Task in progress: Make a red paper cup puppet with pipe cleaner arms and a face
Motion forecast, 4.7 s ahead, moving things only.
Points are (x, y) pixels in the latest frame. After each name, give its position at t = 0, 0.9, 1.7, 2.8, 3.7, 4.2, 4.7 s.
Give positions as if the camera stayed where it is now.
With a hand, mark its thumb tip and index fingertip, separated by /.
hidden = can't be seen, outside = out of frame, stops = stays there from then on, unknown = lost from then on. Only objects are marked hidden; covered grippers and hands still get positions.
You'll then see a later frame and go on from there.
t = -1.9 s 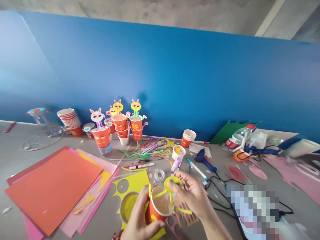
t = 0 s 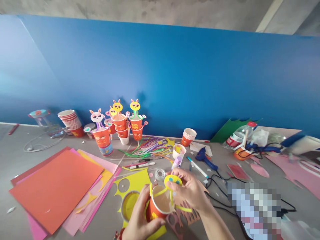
red paper cup puppet with blue-eyed yellow face: (159, 205) (159, 205) (160, 205) (151, 201) (139, 204) (141, 208) (141, 204)
left hand: (162, 224)/(154, 186) (163, 224)/(156, 187) (163, 226)/(155, 186) (143, 193)/(152, 186) (141, 190)/(152, 194) (141, 187)/(153, 199) (142, 188)/(149, 191)
right hand: (168, 181)/(175, 185) (167, 178)/(176, 184) (163, 185)/(172, 186) (178, 183)/(173, 187) (177, 190)/(178, 198) (182, 192)/(182, 198) (199, 180)/(197, 184)

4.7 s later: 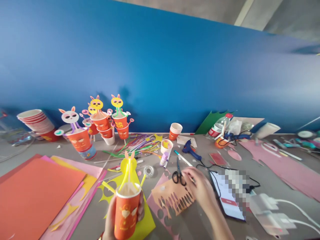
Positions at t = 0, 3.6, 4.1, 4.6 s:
red paper cup puppet with blue-eyed yellow face: (127, 208) hidden (134, 212) (135, 210)
blue hot glue gun: (190, 149) (175, 193) (177, 190) (178, 188)
right hand: (185, 172)/(184, 176) (163, 198)/(166, 199) unknown

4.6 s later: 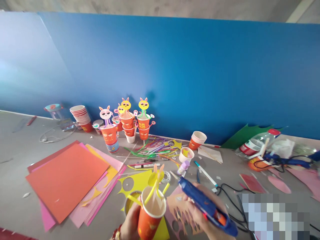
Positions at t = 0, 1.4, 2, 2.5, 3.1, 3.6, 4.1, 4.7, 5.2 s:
red paper cup puppet with blue-eyed yellow face: (151, 212) (156, 216) (157, 220) (152, 202) (157, 195) (152, 186) (127, 164) (118, 161) (134, 158)
blue hot glue gun: (204, 203) (213, 164) stops
left hand: (147, 201)/(151, 200) (148, 197)/(158, 199) unknown
right hand: (187, 201)/(190, 191) (172, 199)/(165, 176) (163, 198)/(166, 191) (174, 188)/(173, 166) (161, 200)/(157, 188) (165, 187)/(163, 178) (170, 183)/(169, 185) (167, 187)/(165, 189) (167, 186)/(165, 189)

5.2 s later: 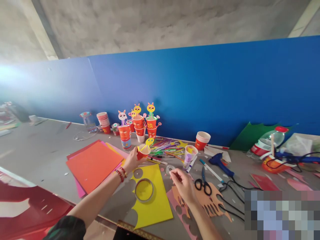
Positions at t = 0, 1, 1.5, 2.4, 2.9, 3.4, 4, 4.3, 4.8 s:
red paper cup puppet with blue-eyed yellow face: (143, 152) (135, 150) (141, 157) (161, 170) (159, 169) (160, 168) (148, 160) (134, 159) (132, 162)
left hand: (146, 158)/(141, 150) (138, 150)/(136, 148) (142, 158)/(142, 154) (161, 172)/(161, 159) (160, 171)/(159, 158) (160, 170)/(159, 158) (148, 161)/(148, 155) (135, 158)/(133, 157) (134, 159)/(132, 161)
right hand: (170, 172)/(170, 176) (168, 173)/(168, 178) (163, 177)/(163, 182) (160, 180)/(160, 187) (160, 180)/(159, 187) (160, 180)/(160, 186) (163, 177)/(163, 184) (162, 178)/(162, 186) (160, 179)/(162, 187)

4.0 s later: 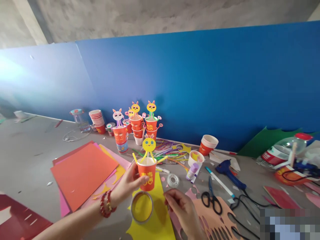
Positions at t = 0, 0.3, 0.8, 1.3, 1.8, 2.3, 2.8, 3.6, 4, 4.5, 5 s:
red paper cup puppet with blue-eyed yellow face: (147, 173) (130, 169) (128, 171) (129, 171) (131, 173) stops
peach paper sheet with cutouts: (213, 219) (213, 219) (213, 219) (213, 219) (213, 219) (213, 219) (206, 219) (214, 205) (217, 206) (228, 210) (232, 214)
black scissors: (211, 197) (211, 197) (211, 197) (211, 197) (211, 197) (211, 197) (211, 197) (220, 193) (222, 193) (232, 197) (231, 198)
left hand: (148, 176)/(147, 166) (132, 168)/(130, 165) (130, 169)/(128, 169) (129, 168)/(126, 164) (122, 175)/(119, 169) (148, 226)/(158, 203) outside/(177, 224) outside/(179, 235) outside/(178, 235) outside/(175, 230) (167, 211)/(171, 213)
right hand: (165, 195)/(164, 202) (164, 196)/(164, 205) (162, 196)/(164, 206) (167, 193)/(167, 202) (227, 212)/(223, 215) (200, 227)/(197, 216) (193, 228)/(189, 211) (204, 203)/(204, 210) (205, 201)/(205, 207) (212, 200)/(211, 204) (204, 199)/(201, 195)

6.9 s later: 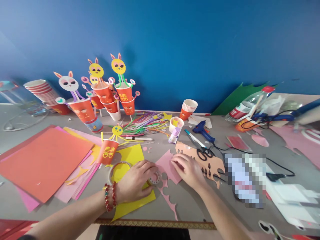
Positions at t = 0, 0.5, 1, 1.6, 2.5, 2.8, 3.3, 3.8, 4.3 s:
right hand: (175, 161)/(172, 164) (175, 161)/(172, 164) (175, 161)/(172, 165) (178, 162)/(174, 163) (208, 134)/(206, 135) (207, 154)/(204, 155) (145, 141)/(141, 135) (141, 137)/(139, 137) (146, 132)/(142, 131)

